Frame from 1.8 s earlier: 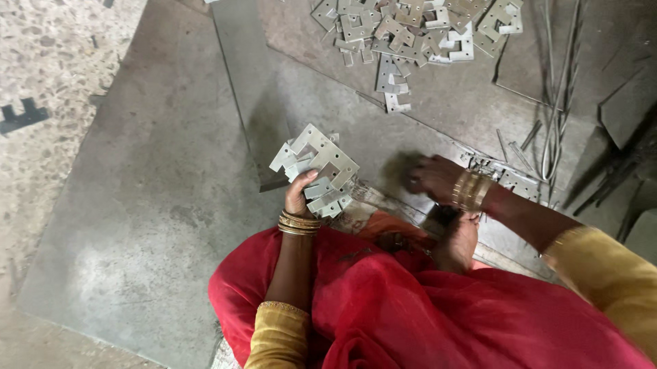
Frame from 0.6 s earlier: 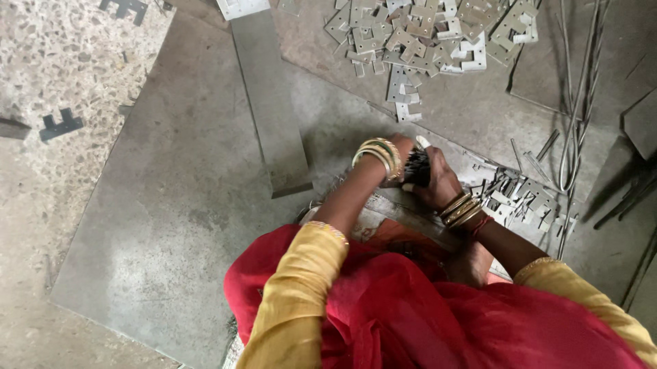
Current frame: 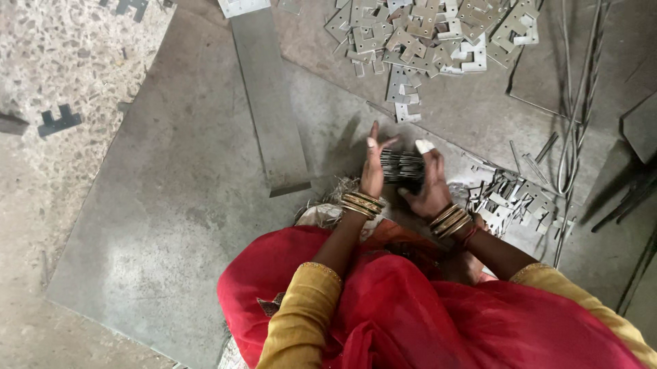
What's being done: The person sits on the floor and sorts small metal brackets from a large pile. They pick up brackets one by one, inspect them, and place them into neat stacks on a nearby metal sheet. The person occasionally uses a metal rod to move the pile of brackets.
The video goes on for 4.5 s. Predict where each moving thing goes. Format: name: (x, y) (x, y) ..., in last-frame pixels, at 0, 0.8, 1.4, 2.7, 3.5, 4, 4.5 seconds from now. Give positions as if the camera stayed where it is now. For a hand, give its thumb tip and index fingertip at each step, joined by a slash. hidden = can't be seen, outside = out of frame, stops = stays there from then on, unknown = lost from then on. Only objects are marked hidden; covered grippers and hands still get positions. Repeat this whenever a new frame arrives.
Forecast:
thick stack of E-shaped metal brackets: (402, 167) (406, 168) (423, 179) outside outside stops
long bent metal rod: (574, 103) (574, 103) (574, 103) (574, 103) (592, 59) (510, 99) (523, 96)
pile of loose metal brackets: (426, 39) (426, 39) (426, 39) (426, 39) (426, 39) outside outside
left hand: (363, 139)/(371, 120) (380, 149)/(383, 127) (401, 186)/(407, 160) (267, 17)/outside (319, 137)/(298, 108) (321, 143)/(309, 128) (332, 149)/(317, 133)
right hand: (406, 186)/(428, 140) (414, 188)/(438, 145) (414, 192)/(440, 156) (522, 135)/(544, 117) (597, 120)/(614, 114) (513, 162)/(519, 165) (524, 156)/(538, 139)

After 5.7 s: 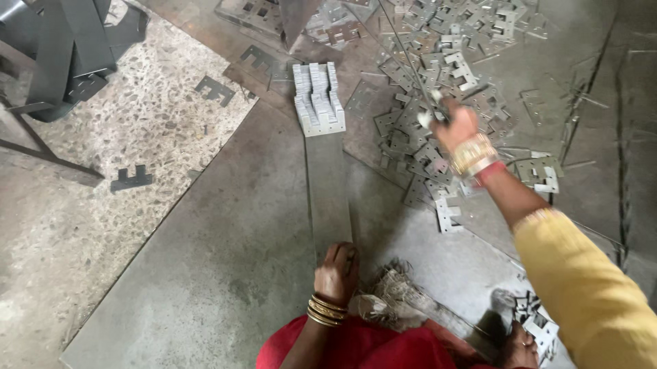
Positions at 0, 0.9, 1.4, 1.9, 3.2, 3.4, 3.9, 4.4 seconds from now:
long bent metal rod: (408, 62) (375, 63) (434, 86) (434, 80) (495, 180) (495, 185) (530, 227) (582, 132)
pile of loose metal brackets: (452, 92) (443, 89) (433, 105) (445, 108) (466, 131) (470, 136) (484, 148) (483, 151)
left hand: (355, 254)/(353, 249) (356, 248)/(354, 242) (358, 248)/(355, 243) (354, 261)/(356, 250) (364, 272)/(362, 265) (366, 271)/(363, 263) (371, 273)/(368, 266) (379, 272)/(377, 264)
right hand: (432, 123)/(440, 102) (400, 116)/(406, 96) (462, 145)/(466, 126) (463, 139)/(465, 123) (576, 252)/(570, 237) (576, 260)/(571, 239) (640, 293)/(630, 276) (599, 208)/(612, 202)

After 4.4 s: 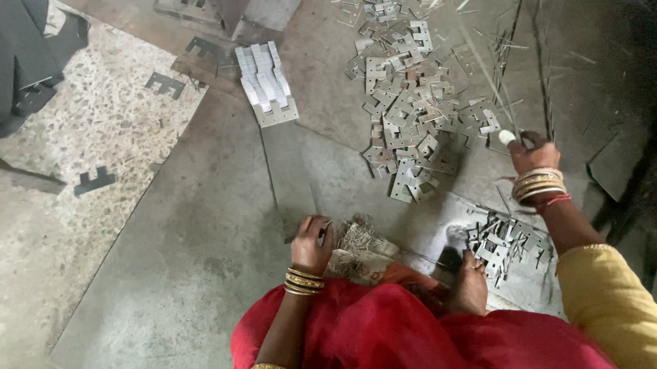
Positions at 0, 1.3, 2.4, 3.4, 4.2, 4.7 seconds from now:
long bent metal rod: (490, 80) (514, 197) (422, 49) (470, 57) (538, 116) (519, 148)
pile of loose metal brackets: (409, 108) (404, 131) (397, 106) (395, 130) stops
left hand: (330, 226)/(327, 220) (363, 239)/(358, 230) (344, 234)/(343, 228) (351, 230)/(348, 225) (356, 230)/(353, 225) (381, 198)/(383, 174)
right hand: (510, 143)/(521, 137) (515, 266)/(530, 239) (429, 101)/(434, 98) (470, 113)/(481, 103) (532, 197)/(548, 176) (439, 189)/(450, 174)

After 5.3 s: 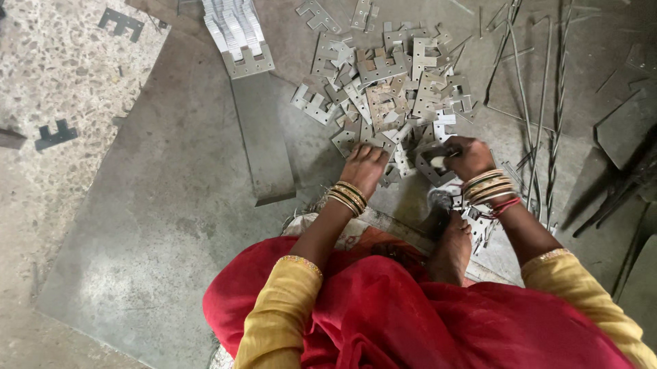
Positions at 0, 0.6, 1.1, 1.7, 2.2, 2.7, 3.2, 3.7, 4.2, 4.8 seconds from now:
small stack of E-shaped metal brackets: hidden (376, 176) (360, 182) (355, 175) (344, 180) (336, 178) (332, 183) (327, 190) (332, 188) (327, 186)
left hand: (372, 166)/(382, 155) (371, 172)/(377, 171) (366, 172)/(352, 159) (353, 173)/(342, 161) (326, 169)/(346, 165) (322, 170)/(336, 164) (304, 168)/(334, 165) (301, 174)/(337, 173) (288, 178)/(323, 169) (331, 178)/(331, 172)
right hand: (447, 164)/(445, 150) (464, 165)/(467, 154) (417, 180)/(439, 177) (423, 123)/(432, 115) (428, 95)/(439, 89) (367, 128)/(390, 125) (381, 151)/(366, 133) (377, 140)/(378, 129) (399, 154)/(401, 141) (408, 146)/(400, 128)

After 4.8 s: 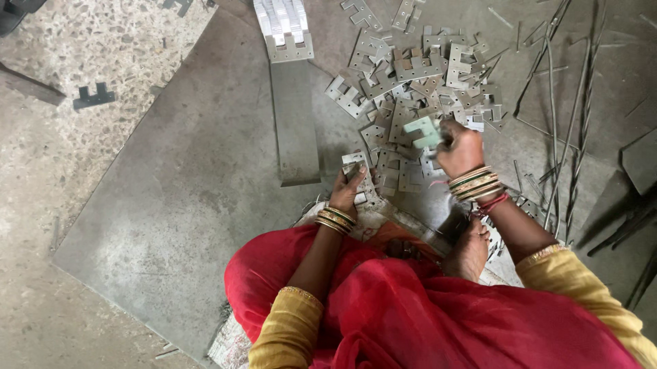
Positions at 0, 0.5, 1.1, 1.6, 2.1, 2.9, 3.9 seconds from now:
small stack of E-shaped metal brackets: (358, 176) (359, 183) (343, 175) (338, 178) (366, 178) (373, 186) (379, 182)
E-shaped metal bracket: (423, 133) (359, 187) hidden hidden hidden hidden hidden
left hand: (364, 169)/(362, 164) (343, 161)/(368, 163) (315, 157)/(345, 153) (314, 159)/(338, 152) (344, 157)/(376, 161) (358, 163)/(384, 170) (363, 161)/(386, 166)
right hand: (445, 145)/(439, 127) (412, 166)/(394, 157) (392, 179)/(373, 166) (395, 181)/(375, 176) (446, 140)/(439, 123) (428, 120)/(448, 101) (445, 142)/(448, 123)

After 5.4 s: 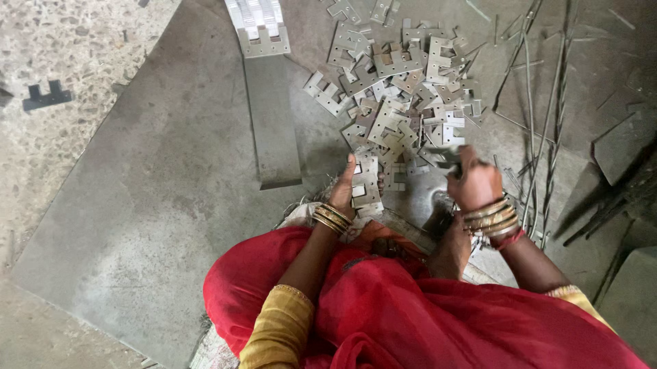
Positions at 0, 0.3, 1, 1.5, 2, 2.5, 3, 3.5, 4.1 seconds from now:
small stack of E-shaped metal brackets: (365, 182) (363, 186) (351, 181) (349, 187) (354, 187) (353, 187) (354, 190) (351, 189) (346, 186)
E-shaped metal bracket: (441, 158) (363, 187) hidden hidden hidden hidden hidden hidden hidden
left hand: (349, 154)/(377, 163) (343, 154)/(377, 164) (321, 159)/(357, 161) (324, 161)/(355, 166) (338, 163)/(360, 168) (335, 163)/(358, 167) (340, 166)/(364, 170) (350, 173)/(356, 169) (332, 167)/(353, 170)
right hand: (455, 169)/(456, 152) (416, 160)/(406, 146) (400, 151)/(387, 130) (405, 133)/(391, 129) (415, 162)/(395, 143) (414, 158)/(394, 144) (418, 152)/(410, 120) (410, 148)/(410, 133) (390, 136)/(371, 125)

